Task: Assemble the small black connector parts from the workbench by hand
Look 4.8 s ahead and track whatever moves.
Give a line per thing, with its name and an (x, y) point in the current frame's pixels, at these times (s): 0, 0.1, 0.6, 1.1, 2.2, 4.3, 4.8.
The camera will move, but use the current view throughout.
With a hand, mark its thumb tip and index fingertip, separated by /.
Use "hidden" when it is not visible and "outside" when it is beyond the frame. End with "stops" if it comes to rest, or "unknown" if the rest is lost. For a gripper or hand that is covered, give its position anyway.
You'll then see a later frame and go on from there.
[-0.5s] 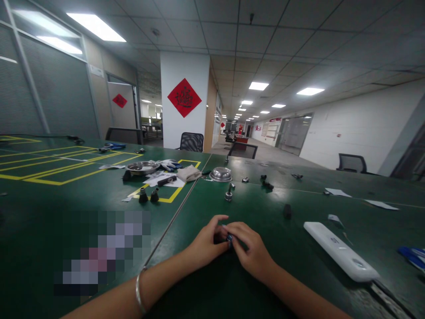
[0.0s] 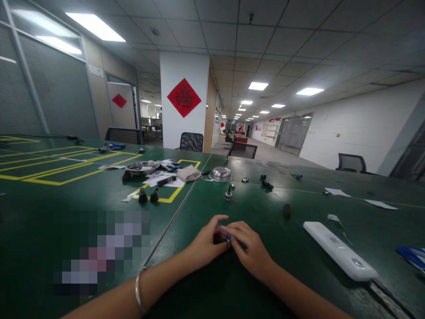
small black connector with metal tip: (224, 237) (224, 238) (225, 238) (224, 238) (221, 238) (171, 194) (171, 194)
right hand: (231, 239)/(218, 230) (231, 239)/(219, 230) (231, 240)/(219, 228) (231, 239)/(219, 230) (230, 239)/(220, 234) (241, 238)/(231, 222) (238, 245)/(226, 228)

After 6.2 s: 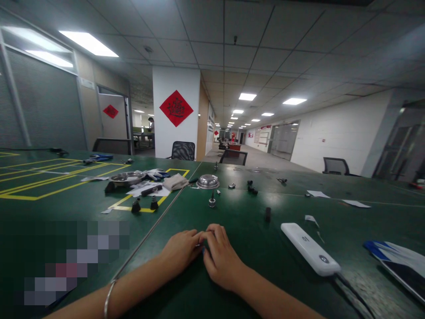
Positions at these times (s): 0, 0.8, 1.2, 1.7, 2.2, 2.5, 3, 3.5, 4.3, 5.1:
left hand: (201, 248)/(204, 246) (195, 259)/(201, 246) (191, 258)/(195, 248) (195, 256)/(197, 238) (196, 259)/(200, 231) (195, 260)/(200, 230) (199, 256)/(202, 230) (200, 257)/(201, 228) (200, 255)/(201, 228) (200, 258)/(198, 232)
right hand: (209, 253)/(200, 243) (202, 255)/(195, 243) (200, 259)/(192, 251) (210, 251)/(202, 239) (202, 252)/(191, 248) (199, 256)/(187, 248) (201, 253)/(188, 237) (203, 255)/(187, 241) (203, 253)/(189, 238) (202, 254)/(187, 242)

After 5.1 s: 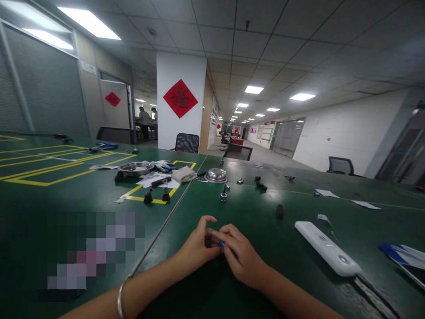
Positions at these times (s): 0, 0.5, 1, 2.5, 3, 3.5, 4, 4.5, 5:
right hand: (224, 248)/(210, 235) (223, 245)/(210, 234) (222, 246)/(211, 238) (224, 246)/(212, 236) (225, 246)/(212, 231) (224, 248)/(210, 237) (224, 246)/(215, 223) stops

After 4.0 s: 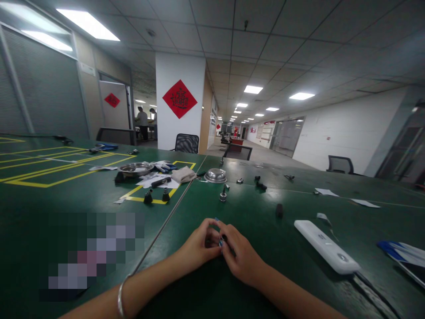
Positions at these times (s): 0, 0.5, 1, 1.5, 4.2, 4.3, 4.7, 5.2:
small black connector with metal tip: (165, 196) (165, 196) (165, 196) (165, 196) (165, 196) (167, 195) (172, 194) (179, 192)
small black connector with metal tip: (218, 242) (218, 242) (219, 242) (219, 242) hidden (141, 203) stops
right hand: (224, 245)/(215, 222) (224, 245)/(216, 223) (225, 247)/(215, 223) (226, 244)/(216, 226) (237, 246)/(220, 229) (238, 246)/(220, 229) (232, 252)/(216, 237) (233, 249)/(218, 234)

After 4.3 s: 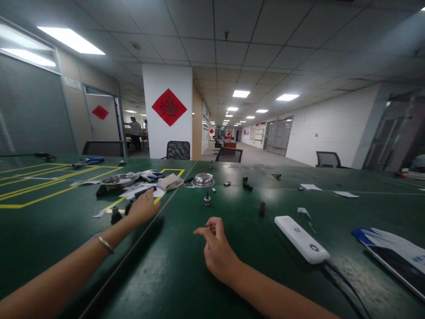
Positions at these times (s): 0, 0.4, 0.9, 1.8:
small black connector with metal tip: (149, 206) (155, 204) (162, 201) (191, 230)
left hand: (159, 201)/(155, 190) (155, 199)/(151, 192) (164, 202)/(161, 203) unknown
right hand: (213, 249)/(193, 234) (206, 256)/(189, 243) (207, 253)/(191, 240) (206, 249)/(195, 238)

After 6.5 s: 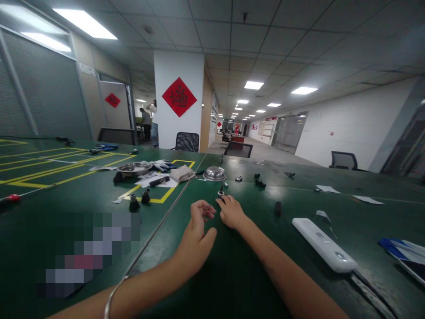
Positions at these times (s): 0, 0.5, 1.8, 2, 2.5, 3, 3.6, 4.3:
small black connector with metal tip: (221, 197) hidden (213, 229) (212, 229) (209, 231) stops
left hand: (208, 225)/(209, 208) (206, 236)/(209, 222) (211, 236)/(211, 218) (210, 241)/(211, 217) (209, 239)/(210, 216) (208, 239)/(209, 217) (209, 238)/(209, 214) (213, 236)/(201, 209)
right hand: (222, 212)/(216, 199) (220, 209)/(216, 208) (220, 223)/(215, 225) (219, 226)/(212, 225) (214, 234)/(201, 226) (213, 234)/(205, 228) (213, 233)/(204, 228) (214, 234)/(201, 224)

